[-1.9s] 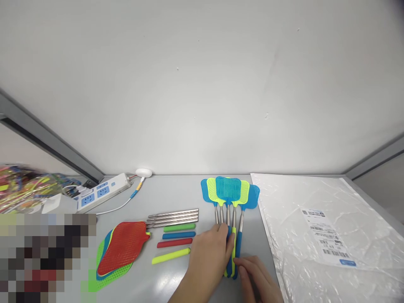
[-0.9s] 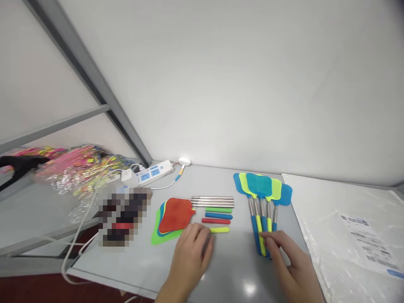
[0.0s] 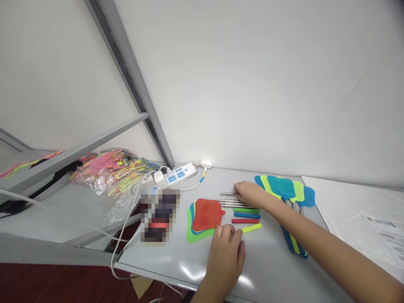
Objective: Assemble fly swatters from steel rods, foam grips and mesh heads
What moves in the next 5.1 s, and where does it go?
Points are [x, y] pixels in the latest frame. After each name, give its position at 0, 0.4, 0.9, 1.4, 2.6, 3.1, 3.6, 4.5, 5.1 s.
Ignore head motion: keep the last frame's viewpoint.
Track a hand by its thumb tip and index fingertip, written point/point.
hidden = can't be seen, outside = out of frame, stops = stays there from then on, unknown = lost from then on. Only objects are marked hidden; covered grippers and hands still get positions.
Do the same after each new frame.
red mesh swatter head: [207, 214] [207, 214] [207, 214] [207, 214] [202, 227] [210, 236] [211, 240] stops
red foam grip: [246, 221] [246, 221] [246, 221] [246, 221] [240, 221] [258, 209] [280, 250] [277, 264] [266, 270]
telescopic steel rod: [232, 194] [245, 192] [231, 206] [222, 211] [237, 217] [252, 208] [290, 242] [359, 247] [322, 234]
left hand: [239, 244]/[245, 237] [240, 236]/[241, 231] [243, 238]/[243, 232] [243, 243]/[242, 241] [199, 225]/[188, 217] [204, 235]/[194, 217] [287, 270]/[282, 250] [289, 270]/[284, 282] [278, 274]/[276, 283]
right hand: [235, 195]/[237, 192] [259, 196]/[256, 198] [237, 212]/[239, 210] [224, 216]/[227, 214] [243, 222]/[247, 222] [259, 214]/[260, 213] [289, 254]/[285, 253] [350, 229]/[340, 248] [312, 217]/[309, 238]

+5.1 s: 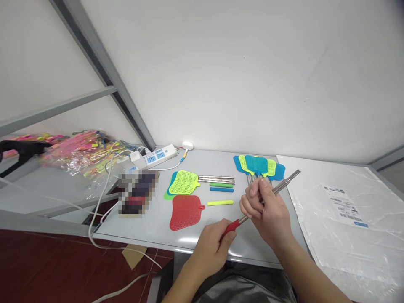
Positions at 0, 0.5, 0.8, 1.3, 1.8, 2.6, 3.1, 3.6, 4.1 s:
red mesh swatter head: [186, 212] [186, 212] [186, 212] [186, 212] [186, 212] [186, 212] [195, 213] [192, 218] [192, 214]
red foam grip: [229, 230] [222, 239] [218, 244] [203, 249] [176, 258] [162, 267] [155, 272] [161, 288] outside
telescopic steel rod: [270, 195] [258, 200] [246, 213] [236, 225] [208, 230] [174, 226] [148, 225] [156, 239] [152, 261]
left hand: [234, 230]/[233, 238] [228, 239]/[231, 250] [225, 245]/[230, 251] [176, 226]/[203, 223] [137, 240]/[170, 237] [172, 244]/[180, 255] [151, 237]/[163, 244] [158, 257]/[171, 263] [156, 282]/[174, 282]
right hand: [260, 180]/[253, 195] [247, 186]/[239, 205] [230, 208]/[216, 209] [249, 193]/[242, 222] [220, 195]/[209, 229] [167, 211]/[164, 224] [180, 247]/[183, 219] [182, 239]/[189, 214] [180, 229]/[180, 220]

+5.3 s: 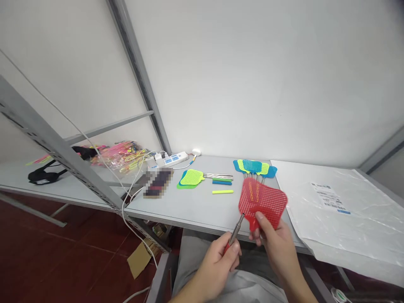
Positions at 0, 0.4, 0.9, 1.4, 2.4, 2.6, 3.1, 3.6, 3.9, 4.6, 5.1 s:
red mesh swatter head: [262, 201] [280, 201] [283, 204] [286, 206] [279, 201] [277, 201] [272, 203] [268, 203] [274, 198] [263, 178] [297, 157]
red foam grip: [226, 249] [225, 254] [225, 255] [224, 256] [226, 260] hidden hidden hidden hidden hidden hidden
telescopic steel rod: [237, 229] [241, 235] [242, 236] [241, 238] [242, 243] [242, 242] [242, 240] [237, 232] [242, 224] [245, 190] [261, 179]
left hand: [238, 243]/[241, 255] [241, 247]/[233, 262] [240, 250]/[235, 264] [239, 249]/[232, 263] [242, 256]/[242, 272] [241, 255]/[243, 273] [235, 249]/[239, 275] [233, 243]/[232, 257] [236, 232]/[232, 242] [250, 185]/[251, 200] [249, 187]/[244, 199]
right hand: [256, 215]/[255, 231] [268, 214]/[263, 228] [270, 219]/[264, 229] [271, 220]/[265, 233] [266, 219]/[264, 234] [264, 218]/[262, 232] [260, 217]/[258, 229] [255, 215]/[254, 227] [261, 208]/[262, 222] [246, 184]/[249, 200] [268, 169]/[263, 176]

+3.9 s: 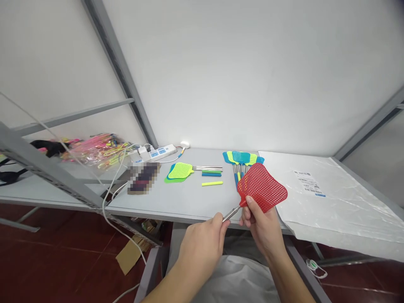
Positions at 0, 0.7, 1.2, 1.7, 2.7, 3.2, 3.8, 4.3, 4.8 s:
red mesh swatter head: [261, 188] [250, 167] [281, 145] [333, 135] hidden hidden [369, 192] [384, 195] [347, 191]
red foam grip: hidden hidden hidden [172, 183] [150, 175] [146, 183] [99, 208] [123, 203] [170, 210]
telescopic steel rod: [230, 215] [234, 181] [249, 170] [251, 173] [255, 176] [262, 202] [221, 199] [240, 197] [256, 200]
left hand: [225, 223]/[221, 232] [239, 176]/[239, 191] [237, 179]/[233, 190] [204, 184]/[199, 193] [176, 175]/[181, 182] [212, 210]/[224, 210] [146, 198]/[154, 199] [150, 196]/[161, 198] [202, 202]/[213, 201]
right hand: [248, 198]/[249, 211] [234, 176]/[238, 191] [255, 161]/[251, 167] [306, 153]/[303, 160] [266, 175]/[260, 179] [260, 196]/[252, 199] [283, 186]/[271, 190] [327, 186]/[316, 192] [281, 191]/[271, 196]

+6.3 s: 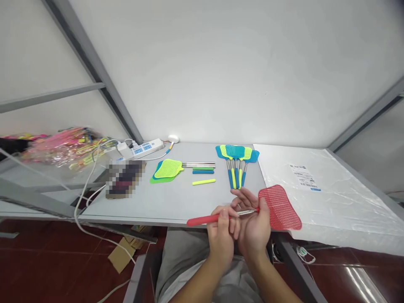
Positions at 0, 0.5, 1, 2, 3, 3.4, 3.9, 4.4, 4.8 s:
red mesh swatter head: [280, 208] [282, 158] [244, 128] [245, 131] [239, 135] [234, 135] [236, 138] stops
red foam grip: [203, 220] [232, 193] [238, 168] [240, 160] [238, 163] stops
telescopic steel rod: [243, 212] [251, 187] [240, 152] [241, 151] [239, 155] [237, 155] [238, 158] stops
left hand: [220, 206]/[232, 216] [231, 203]/[235, 204] [239, 164]/[236, 172] [236, 165]/[236, 172] [236, 187]/[235, 180] stops
right hand: [263, 197]/[245, 190] [263, 171]/[244, 175] [252, 176]/[249, 173] [245, 177]/[243, 176] [239, 172]/[239, 167] [239, 172]/[239, 170] [239, 176]/[239, 173] [238, 175]/[237, 174] [239, 169]/[240, 168]

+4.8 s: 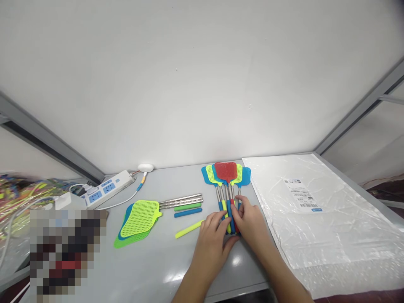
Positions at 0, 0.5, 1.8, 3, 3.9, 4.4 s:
red foam grip: [233, 207] [236, 221] [237, 217] stops
yellow foam grip: [189, 229] [189, 229] [189, 229] [180, 245] [181, 245] [183, 249]
telescopic steel rod: [181, 198] [181, 198] [180, 203] [197, 209] [190, 216] [184, 225]
left hand: [234, 236]/[233, 220] [234, 238]/[234, 223] [176, 248]/[177, 239] [183, 241]/[188, 247] [185, 240]/[190, 247] [188, 245]/[196, 242]
right hand: [233, 205]/[235, 200] [230, 189]/[233, 195] [189, 200]/[192, 204] [184, 219]/[187, 219] [174, 236]/[171, 240] [166, 247]/[162, 254]

